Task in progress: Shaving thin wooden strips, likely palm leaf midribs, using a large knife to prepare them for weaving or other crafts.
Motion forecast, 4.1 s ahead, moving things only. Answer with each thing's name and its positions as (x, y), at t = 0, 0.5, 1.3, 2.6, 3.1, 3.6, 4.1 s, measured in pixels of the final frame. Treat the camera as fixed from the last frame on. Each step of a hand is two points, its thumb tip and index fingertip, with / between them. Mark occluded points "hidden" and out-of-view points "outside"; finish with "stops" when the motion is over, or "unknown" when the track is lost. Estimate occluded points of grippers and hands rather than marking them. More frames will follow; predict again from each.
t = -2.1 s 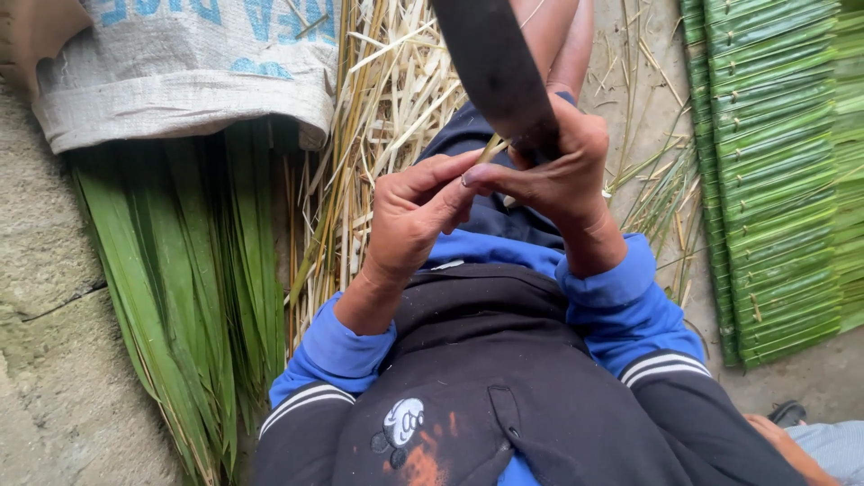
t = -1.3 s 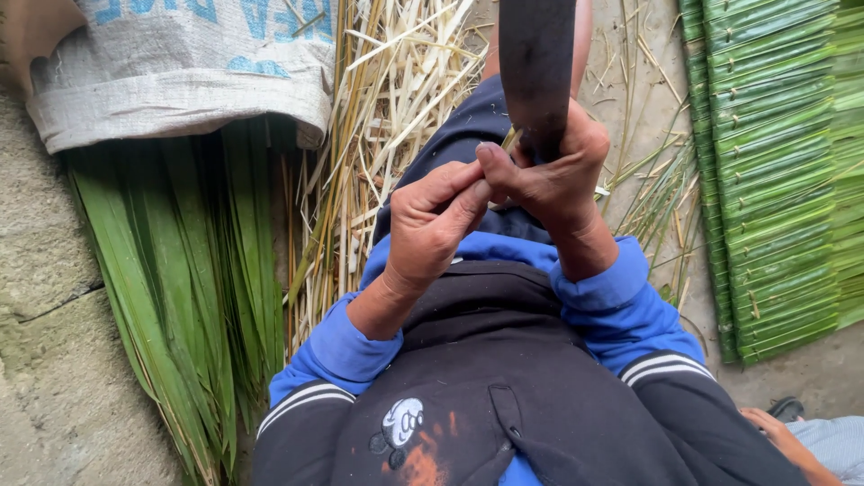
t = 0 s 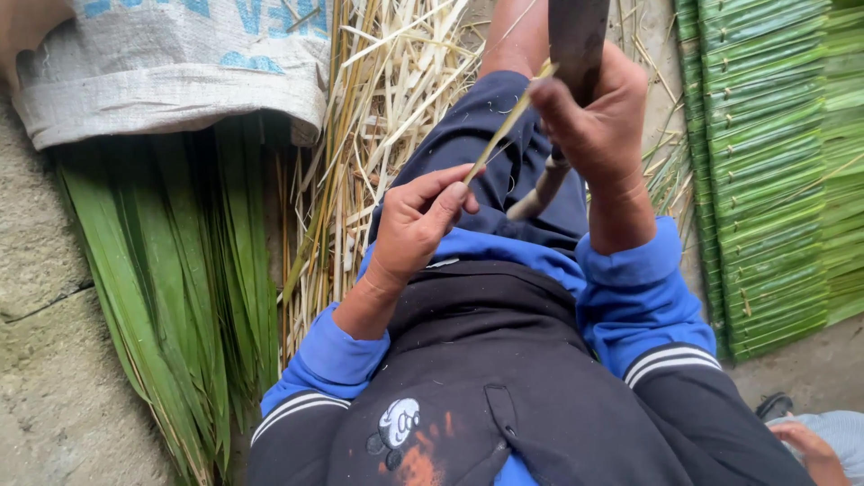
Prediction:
large knife with wooden handle: (575, 65) (567, 81) (538, 83) (560, 76) (555, 77) (540, 84) (535, 83)
thin palm midrib strip: (505, 127) (519, 122) (506, 126) (517, 95) (527, 98) (517, 112) (511, 124)
left hand: (462, 193)/(478, 171) (479, 203)/(493, 169) (471, 186)/(484, 156) (462, 191)/(472, 157) (474, 203)/(489, 167) (472, 196)/(479, 161) (476, 191)/(485, 156)
right hand: (535, 89)/(551, 85) (508, 110)/(538, 96) (524, 119)/(536, 120) (499, 104)/(536, 82) (498, 109)/(523, 86) (470, 141)/(511, 80) (502, 138)/(517, 104)

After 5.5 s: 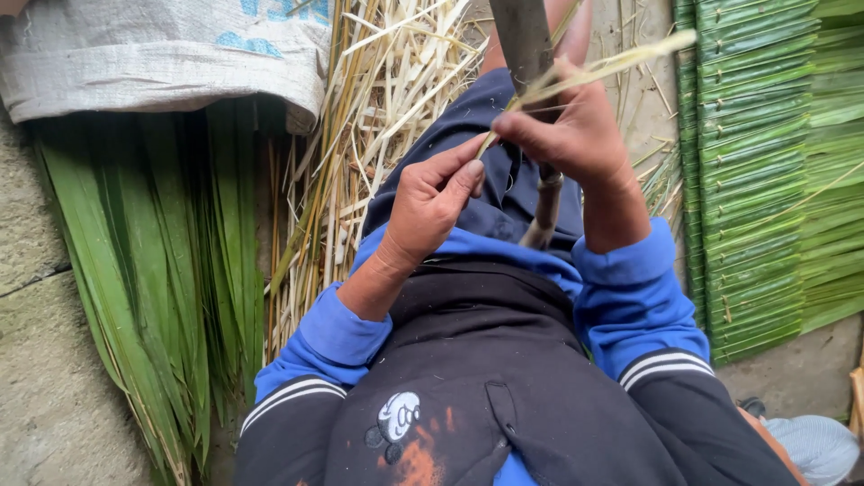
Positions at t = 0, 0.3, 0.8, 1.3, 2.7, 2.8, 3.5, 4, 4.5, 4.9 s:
large knife with wooden handle: (535, 74) (540, 83) (499, 77) (551, 48) (518, 82) (512, 83) (532, 71) (536, 77) stops
thin palm midrib strip: (517, 105) (516, 99) (515, 89) (518, 91) (518, 93) (519, 96) (507, 88) (507, 77) (511, 81) (519, 91)
left hand: (478, 173)/(491, 137) (477, 172)/(490, 139) (475, 174)/(489, 137) (450, 186)/(463, 159) (461, 175)/(475, 149) (466, 175)/(484, 148) (449, 176)/(463, 159) (459, 174)/(475, 156) (462, 176)/(477, 154) (469, 176)/(483, 154)
right hand: (501, 130)/(520, 97) (480, 126)/(518, 101) (508, 100)/(512, 135) (548, 62)/(546, 90) (478, 135)/(499, 103) (482, 124)/(503, 115) (491, 114)/(510, 95) (467, 129)/(511, 88) (475, 118)/(509, 96) (496, 102)/(518, 101)

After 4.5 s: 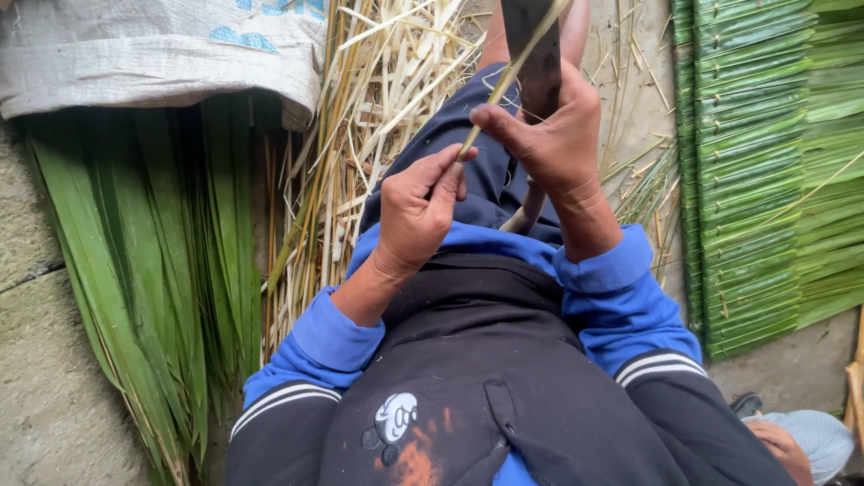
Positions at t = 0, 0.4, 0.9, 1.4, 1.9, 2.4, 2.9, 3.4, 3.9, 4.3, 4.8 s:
large knife with wooden handle: (537, 68) (538, 68) (520, 76) (478, 83) (511, 70) (460, 89) (537, 40) (513, 34) (431, 39) (412, 88) (433, 106)
thin palm midrib strip: (509, 76) (517, 87) (511, 88) (496, 81) (508, 92) (488, 79) (393, 66) (393, 78) (450, 124) (448, 130) (451, 144)
left hand: (459, 172)/(475, 150) (466, 172)/(481, 150) (463, 165)/(475, 149) (457, 164)/(470, 141) (450, 175)/(465, 161) (426, 139)/(445, 127) (371, 141)/(383, 125) (364, 177)/(376, 163) (405, 233)/(415, 216) (479, 61)/(477, 13) (386, 59)/(354, 35)
right hand: (473, 113)/(507, 91) (493, 97)/(516, 97) (458, 138)/(504, 89) (467, 118)/(481, 116) (491, 109)/(502, 107) (473, 126)/(485, 159) (536, 59)/(541, 90) (473, 50)/(511, 58) (458, 86)/(479, 71) (443, 123)/(455, 97) (462, 130)/(469, 115)

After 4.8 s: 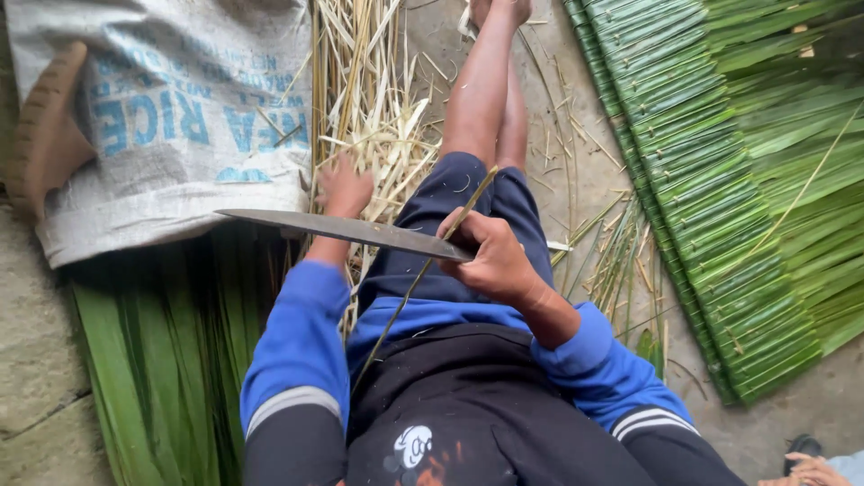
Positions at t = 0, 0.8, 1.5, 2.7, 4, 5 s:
large knife with wooden handle: (405, 240) (416, 219) (419, 212) (462, 150) (395, 231) (428, 208)
thin palm midrib strip: (424, 270) (416, 310) (444, 198) (397, 230) (391, 246) (405, 231)
left hand: (371, 169)/(343, 151) (405, 441)/(404, 440) (421, 230)/(428, 251) (387, 277)/(400, 270) (385, 280)/(391, 260) (391, 260)/(395, 242)
right hand: (432, 257)/(437, 244) (436, 260)/(455, 253) (429, 235)/(453, 189) (450, 165)/(495, 171) (402, 241)/(434, 229) (427, 222)/(457, 216)

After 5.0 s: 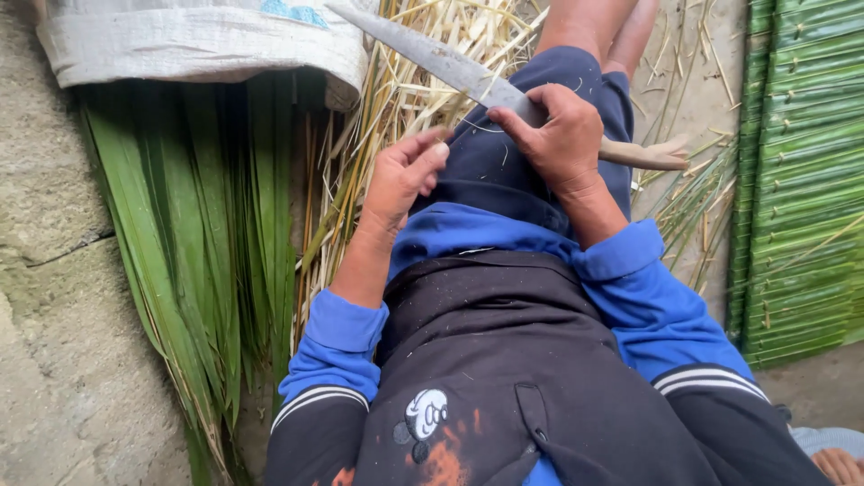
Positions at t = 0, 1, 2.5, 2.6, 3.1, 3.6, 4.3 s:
large knife with wooden handle: (497, 92) (443, 182) (417, 193) (414, 195) (407, 194) (450, 179) (469, 159)
thin palm midrib strip: (463, 119) (388, 147) (341, 160) (339, 160) (327, 157) (365, 152) hidden
left hand: (442, 152)/(447, 131) (385, 164)/(392, 173) (333, 153)/(339, 176) (331, 156)/(339, 176) (320, 154)/(328, 178) (365, 139)/(367, 165) (426, 134)/(424, 169)
right hand: (492, 110)/(530, 108) (542, 44)/(558, 53) (509, 124)/(519, 128) (506, 135)/(516, 136) (504, 190)/(517, 180) (569, 215)/(571, 181) (489, 184)/(502, 135)

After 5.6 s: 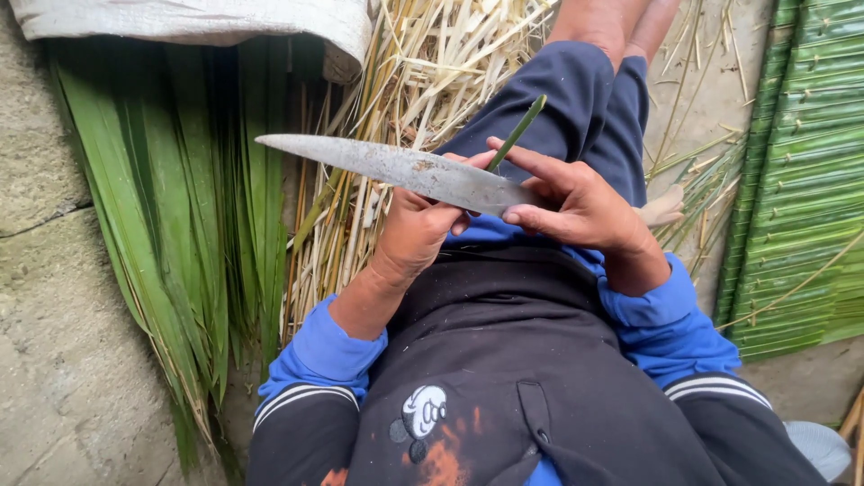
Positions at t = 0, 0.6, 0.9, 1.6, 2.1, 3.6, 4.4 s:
large knife with wooden handle: (466, 186) (478, 142) (466, 163) (456, 152) (443, 182) (442, 158) (468, 92)
thin palm midrib strip: (497, 159) (496, 157) (500, 143) (472, 130) (481, 152) (483, 134) (477, 142)
left hand: (476, 192)/(481, 155) (473, 193)/(479, 162) (469, 195)/(472, 179) (450, 167)/(456, 164) (453, 172)/(466, 163) (465, 170)/(467, 157) (463, 174)/(466, 164)
right hand: (511, 218)/(492, 145) (532, 175)/(521, 126) (505, 194)/(492, 149) (498, 181)/(482, 131) (490, 204)/(458, 152) (484, 184)/(466, 142) (515, 127)/(504, 87)

